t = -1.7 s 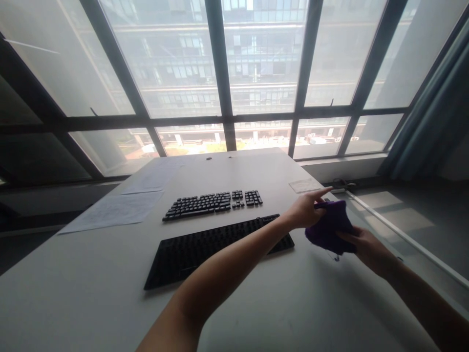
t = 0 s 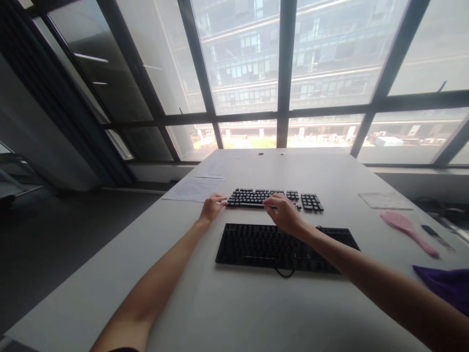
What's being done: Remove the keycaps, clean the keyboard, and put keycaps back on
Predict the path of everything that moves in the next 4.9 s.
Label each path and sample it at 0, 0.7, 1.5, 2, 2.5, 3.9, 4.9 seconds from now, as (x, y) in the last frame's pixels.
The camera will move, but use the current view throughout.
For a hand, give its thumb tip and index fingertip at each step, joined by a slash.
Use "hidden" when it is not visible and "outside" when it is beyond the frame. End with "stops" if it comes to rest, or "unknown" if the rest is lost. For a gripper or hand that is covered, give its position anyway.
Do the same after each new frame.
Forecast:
small black keycap: (226, 203) (225, 206) (214, 232) (218, 255) (219, 254) (220, 258) (221, 257)
small black keycap: hidden (230, 206) (227, 229) (230, 253) (229, 252) (228, 257) (228, 257)
left hand: (228, 203)/(228, 200) (226, 207)/(229, 205) (213, 234)/(216, 232) (218, 255)/(222, 252) (218, 256)/(221, 252) (219, 258)/(222, 256) (220, 258)/(222, 258)
right hand: (266, 206)/(263, 208) (229, 205)/(231, 207) (226, 231)/(224, 232) (229, 253)/(225, 255) (228, 255)/(224, 255) (226, 260)/(227, 261) (225, 259)/(230, 265)

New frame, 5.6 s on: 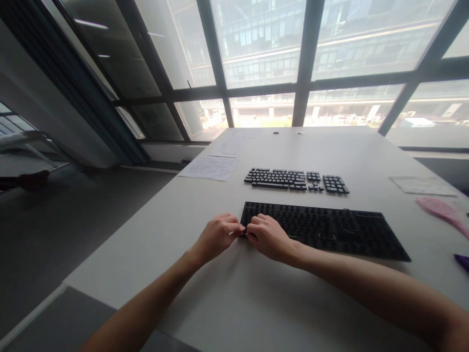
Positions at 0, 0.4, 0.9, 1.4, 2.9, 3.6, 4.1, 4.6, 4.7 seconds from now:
small black keycap: hidden hidden hidden hidden (249, 188) (258, 228) stops
black spacebar keycap: hidden hidden hidden hidden (263, 188) (277, 208) (278, 214) (277, 219) (277, 219)
left hand: (242, 231)/(244, 235) (242, 232)/(246, 236) (242, 232)/(245, 234) (241, 229)/(245, 228) (251, 189)/(250, 188) (260, 228)/(260, 229) (260, 230)/(261, 232) stops
right hand: (247, 233)/(251, 238) (248, 233)/(253, 239) (248, 233)/(253, 240) (248, 234)/(251, 236) (272, 189)/(272, 189) (286, 217)/(285, 217) (288, 223)/(286, 222) stops

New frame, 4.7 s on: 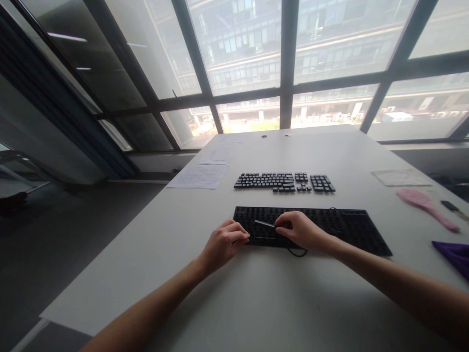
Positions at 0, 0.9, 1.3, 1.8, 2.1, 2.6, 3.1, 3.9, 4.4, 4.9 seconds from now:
black spacebar keycap: (266, 225) (264, 237) (267, 240) (270, 240) (271, 240) (272, 241) (274, 241) (272, 241) stops
left hand: (248, 239)/(251, 241) (248, 239)/(250, 240) (259, 245)/(265, 240) (259, 242)/(268, 241) (261, 243)/(269, 242) (260, 242)/(269, 239) (261, 245)/(267, 242) (254, 240)/(257, 242) (253, 241)/(255, 244) (269, 193)/(269, 191)
right hand: (277, 230)/(275, 230) (276, 240)/(272, 240) (277, 243)/(275, 244) (285, 242)/(277, 244) (286, 243)/(276, 243) (288, 242)/(279, 244) (295, 241)/(289, 248) (295, 240)/(290, 249) (297, 240)/(292, 250) (290, 189)/(287, 192)

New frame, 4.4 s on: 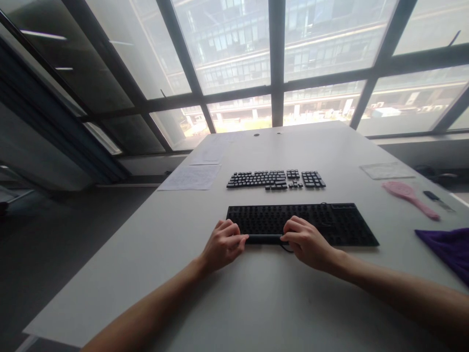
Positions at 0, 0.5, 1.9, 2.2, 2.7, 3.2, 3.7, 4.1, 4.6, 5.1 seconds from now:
small black keycap: (267, 188) (267, 188) (290, 232) stops
small black keycap: (273, 188) (273, 188) (298, 231) (296, 233) stops
left hand: (245, 240)/(247, 243) (260, 192)/(260, 189) (291, 235)/(293, 233) (290, 235)/(293, 234) (291, 238)/(293, 238) (291, 239)/(291, 241) (292, 239)/(292, 242) (291, 238)/(293, 234) (288, 227)/(293, 226) (280, 185)/(281, 184)
right hand: (288, 236)/(283, 247) (281, 187)/(278, 190) (301, 232)/(298, 233) (300, 234)/(297, 236) (299, 237)/(296, 238) (300, 238)/(302, 245) (300, 238)/(303, 245) (300, 238)/(296, 239) (309, 227)/(300, 231) (287, 185)/(286, 187)

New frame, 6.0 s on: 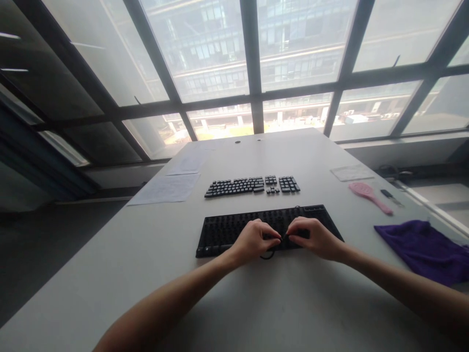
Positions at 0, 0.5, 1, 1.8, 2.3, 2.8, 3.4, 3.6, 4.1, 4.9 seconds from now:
small black keycap: hidden hidden hidden hidden (271, 193) (270, 193) (269, 192) (269, 192) (293, 232) (298, 240)
small black keycap: hidden hidden hidden hidden (275, 193) (274, 192) (273, 191) (273, 191) (304, 231) (303, 239)
left hand: (281, 243)/(283, 240) (282, 243)/(285, 241) (283, 246)/(285, 247) (283, 244)/(285, 246) (284, 246)/(285, 248) (269, 196)/(271, 194) (271, 193)/(271, 193) (270, 193)/(270, 194) (295, 234)/(293, 232) (300, 242)/(300, 245)
right hand: (291, 238)/(290, 238) (291, 240)/(288, 242) (291, 244)/(293, 251) (291, 242)/(292, 247) (290, 243)/(295, 250) (284, 195)/(280, 196) (274, 193)/(273, 195) (275, 193)/(275, 196) (308, 234)/(307, 233) (306, 239)/(305, 243)

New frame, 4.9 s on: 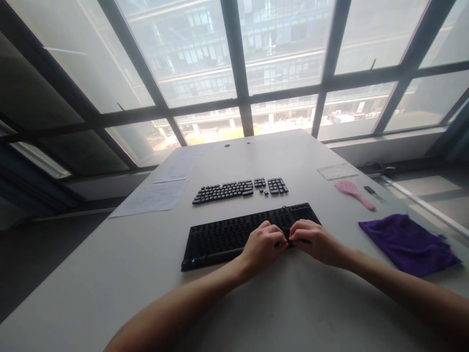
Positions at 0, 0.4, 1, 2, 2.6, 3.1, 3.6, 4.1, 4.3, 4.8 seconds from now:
small black keycap: (261, 191) (261, 191) (261, 191) (262, 188) (282, 217) (290, 231) stops
small black keycap: (266, 194) (266, 194) (266, 194) (266, 190) (289, 213) (298, 232) (299, 236) stops
left hand: (286, 244)/(287, 247) (286, 243)/(284, 245) (286, 243)/(284, 248) (262, 189)/(265, 191) (282, 220)/(282, 218) (290, 233)/(291, 231) (292, 233)/(294, 236) (291, 234)/(293, 235) (290, 233)/(294, 238) (289, 235)/(293, 240)
right hand: (293, 241)/(292, 245) (292, 239)/(296, 248) (293, 240)/(298, 248) (267, 194)/(266, 195) (291, 216)/(289, 216) (301, 238)/(299, 238) (301, 239)/(299, 241) stops

